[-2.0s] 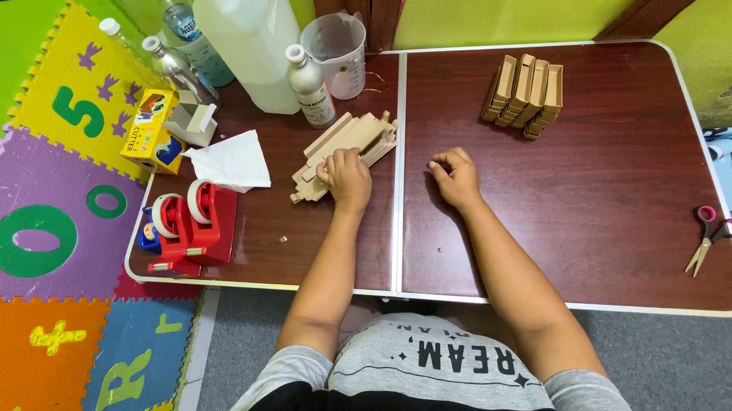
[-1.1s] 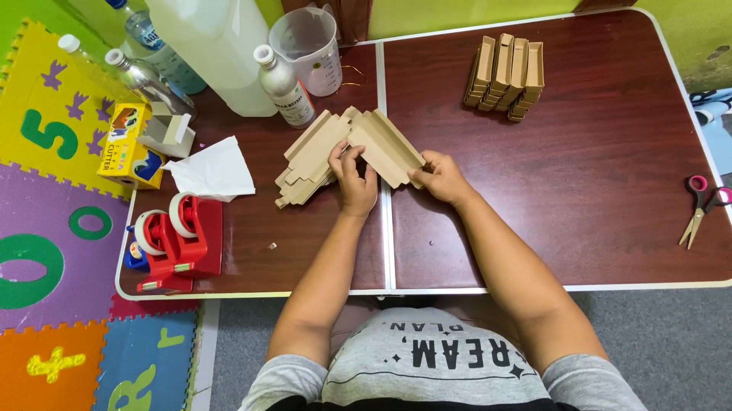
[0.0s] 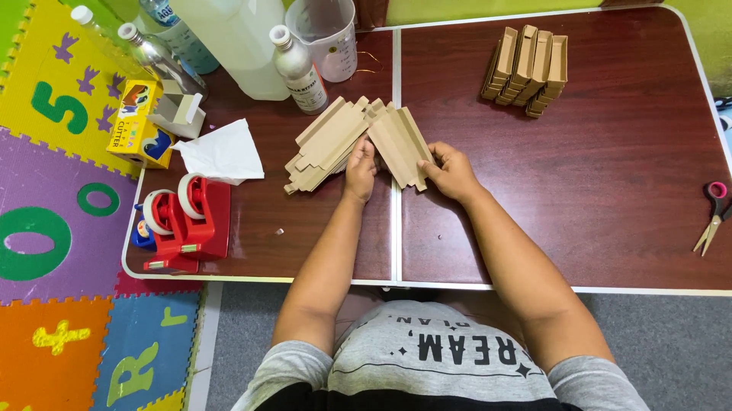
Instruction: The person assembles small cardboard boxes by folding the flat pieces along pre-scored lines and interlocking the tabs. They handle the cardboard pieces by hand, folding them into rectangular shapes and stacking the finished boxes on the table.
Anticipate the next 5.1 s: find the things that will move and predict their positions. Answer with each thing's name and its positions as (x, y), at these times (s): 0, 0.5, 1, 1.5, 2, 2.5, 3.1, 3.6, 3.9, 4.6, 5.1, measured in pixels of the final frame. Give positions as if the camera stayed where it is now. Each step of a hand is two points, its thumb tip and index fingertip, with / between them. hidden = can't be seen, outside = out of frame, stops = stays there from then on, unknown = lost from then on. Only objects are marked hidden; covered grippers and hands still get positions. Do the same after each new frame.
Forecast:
small brown cardboard box (folded from a flat blank): (399, 146) (397, 150) (401, 163) (403, 160) (401, 158) stops
left hand: (366, 146)/(371, 133) (393, 150)/(392, 145) (399, 157)/(401, 150) (406, 155)/(402, 155) (404, 151)/(399, 155) (395, 149)/(387, 146) (393, 144)/(387, 146) (398, 145)/(393, 144) (396, 142)/(392, 143) (406, 157)/(399, 142) (404, 158)/(397, 142)
right hand: (420, 162)/(418, 153) (416, 159)/(412, 155) (409, 175)/(410, 169) (413, 170)/(418, 172) (408, 168)/(417, 172) (403, 174)/(413, 176) (402, 176)/(414, 178) (401, 177)/(413, 179) (401, 177)/(413, 179) (402, 175)/(413, 178) (402, 182)/(412, 176)

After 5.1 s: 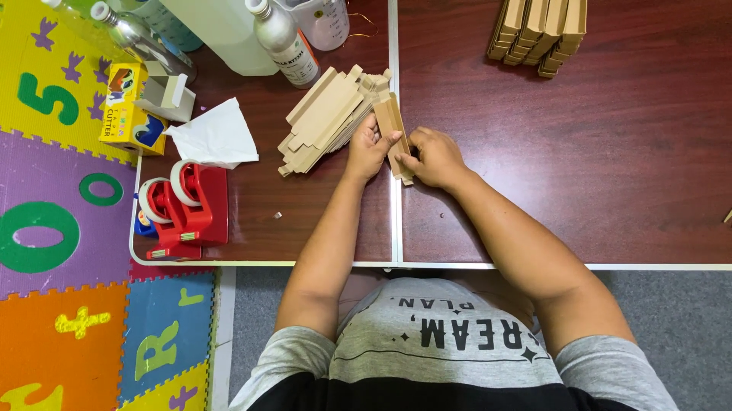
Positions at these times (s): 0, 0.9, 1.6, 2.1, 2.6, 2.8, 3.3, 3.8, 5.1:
small brown cardboard box (folded from a flat blank): (393, 135) (389, 126) (386, 124) stops
left hand: (402, 132)/(393, 114) (392, 123)/(387, 129) (387, 129)/(387, 125) (387, 130)/(391, 119) (395, 144)/(391, 108) (395, 143)/(389, 109) (387, 132)/(390, 114) (375, 121)/(389, 122) (364, 116)/(383, 105)
right hand: (401, 157)/(411, 151) (399, 158)/(400, 137) (396, 173)/(399, 134) (399, 169)/(397, 131) (399, 171)/(397, 130) (399, 171)/(397, 129) (399, 170)/(395, 129) (398, 170)/(391, 130) (402, 164)/(389, 128)

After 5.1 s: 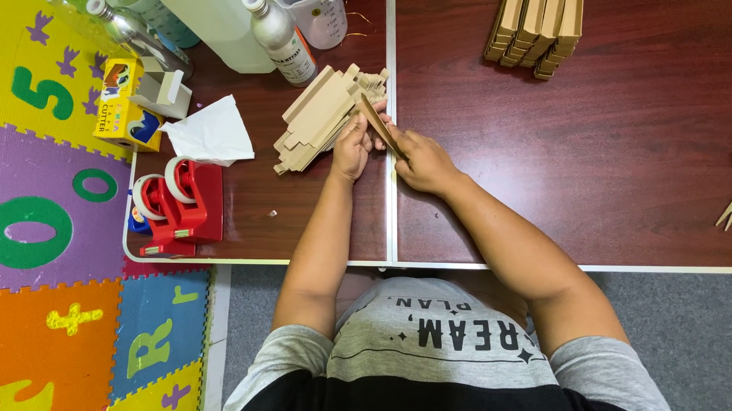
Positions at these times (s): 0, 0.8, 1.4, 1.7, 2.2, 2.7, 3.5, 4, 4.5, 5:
small brown cardboard box (folded from a flat blank): (381, 126) (379, 123) (367, 119) (363, 118) (367, 120) (367, 120) (364, 118) (372, 108) (371, 119) (407, 127)
left hand: (362, 113)/(382, 102) (380, 125)/(384, 117) (363, 116)/(367, 111) (360, 115)/(364, 111) (369, 121)/(370, 113) (366, 118)/(369, 112) (367, 118)/(375, 114) (371, 120)/(373, 123) (369, 116)/(377, 111) (402, 128)/(411, 125)
right hand: (400, 162)/(387, 125) (397, 152)/(388, 131) (396, 149)/(402, 135) (398, 144)/(403, 139) (409, 141)/(408, 136) (399, 148)/(404, 132) (392, 144)/(390, 136) (390, 151)/(391, 149) (386, 162)/(389, 159) (419, 119)/(425, 99)

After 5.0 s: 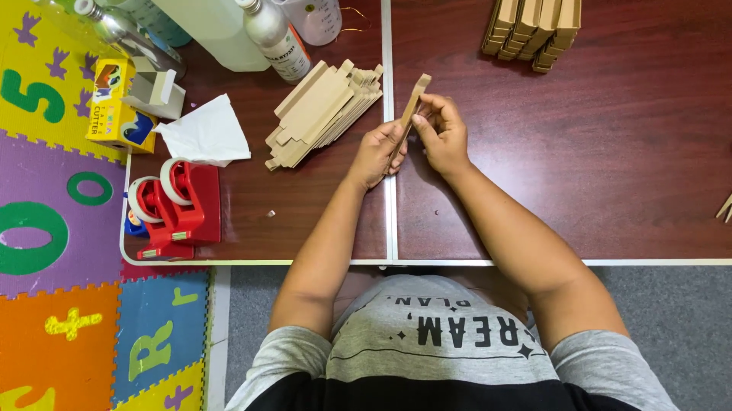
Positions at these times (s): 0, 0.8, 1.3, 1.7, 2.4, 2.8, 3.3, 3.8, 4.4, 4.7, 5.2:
small brown cardboard box (folded from a flat blank): (405, 123) (405, 128) (402, 135) (401, 135) (405, 135) (407, 138) (406, 139) (398, 135) (395, 130) (401, 133) (406, 132)
right hand: (418, 115)/(423, 94) (414, 118)/(422, 94) (411, 121)/(426, 93) (410, 121)/(422, 100) (426, 110)/(427, 108) (429, 109)/(431, 111) (431, 112)/(431, 111) (423, 111)/(431, 95) (405, 125)/(409, 98) (418, 113)/(431, 99) (432, 109)/(432, 92)

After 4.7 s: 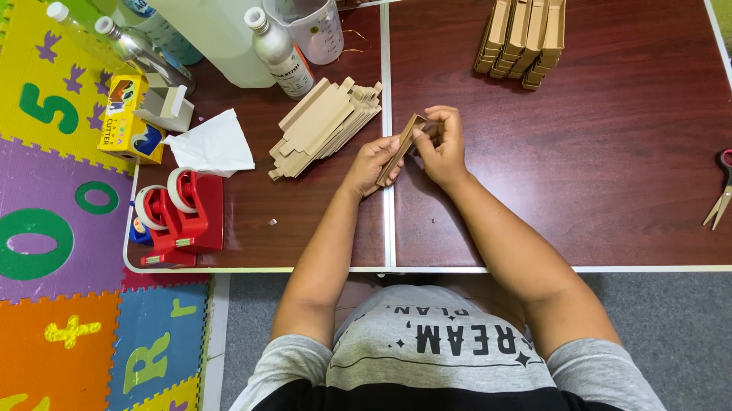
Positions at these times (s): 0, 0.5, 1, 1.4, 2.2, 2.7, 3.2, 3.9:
small brown cardboard box (folded from a flat blank): (401, 148) (406, 147) (396, 161) (406, 153) (545, 20) (535, 23) (535, 23) (554, 19)
left hand: (397, 141)/(405, 135) (396, 147)/(405, 136) (384, 155)/(401, 144) (380, 142)/(403, 142) (388, 147)/(403, 139) (393, 146)/(405, 139) (395, 149)/(401, 140) (389, 148)/(395, 141)
right hand: (418, 130)/(430, 116) (431, 126)/(431, 110) (420, 161)/(415, 139) (435, 163)/(432, 145) (541, 26)/(563, 33) (410, 138)/(422, 111) (412, 142)/(417, 131) (523, 55)/(529, 67)

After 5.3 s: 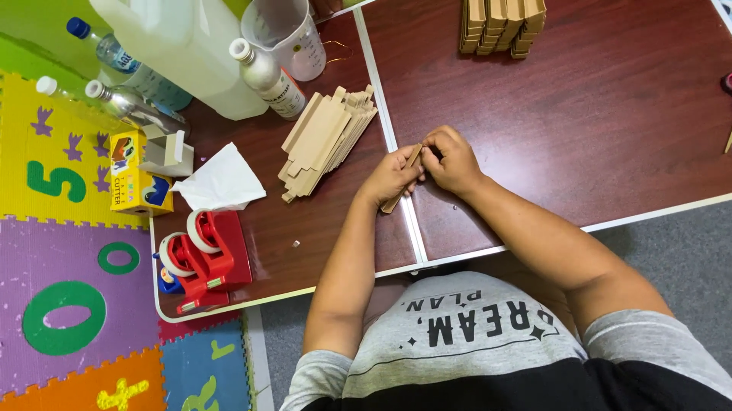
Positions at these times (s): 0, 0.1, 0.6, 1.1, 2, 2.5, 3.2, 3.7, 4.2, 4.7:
small brown cardboard box (folded from a flat blank): (404, 177) (404, 177) (405, 176) (405, 178) (393, 177) (394, 158) (392, 95) (394, 94) (391, 88) (384, 84)
left hand: (423, 169)/(430, 149) (422, 169)/(430, 150) (418, 172)/(429, 155) (419, 171)/(427, 154) (411, 165)/(416, 167) (398, 140)/(418, 131) (379, 93)/(392, 84) (393, 94)/(401, 87) (390, 90)/(399, 80) (379, 87)/(381, 91)
right hand: (425, 147)/(424, 145) (424, 146)/(425, 146) (425, 148)/(424, 144) (424, 151)/(420, 145) (422, 155)/(409, 139) (421, 133)/(414, 123) (427, 90)/(425, 81) stops

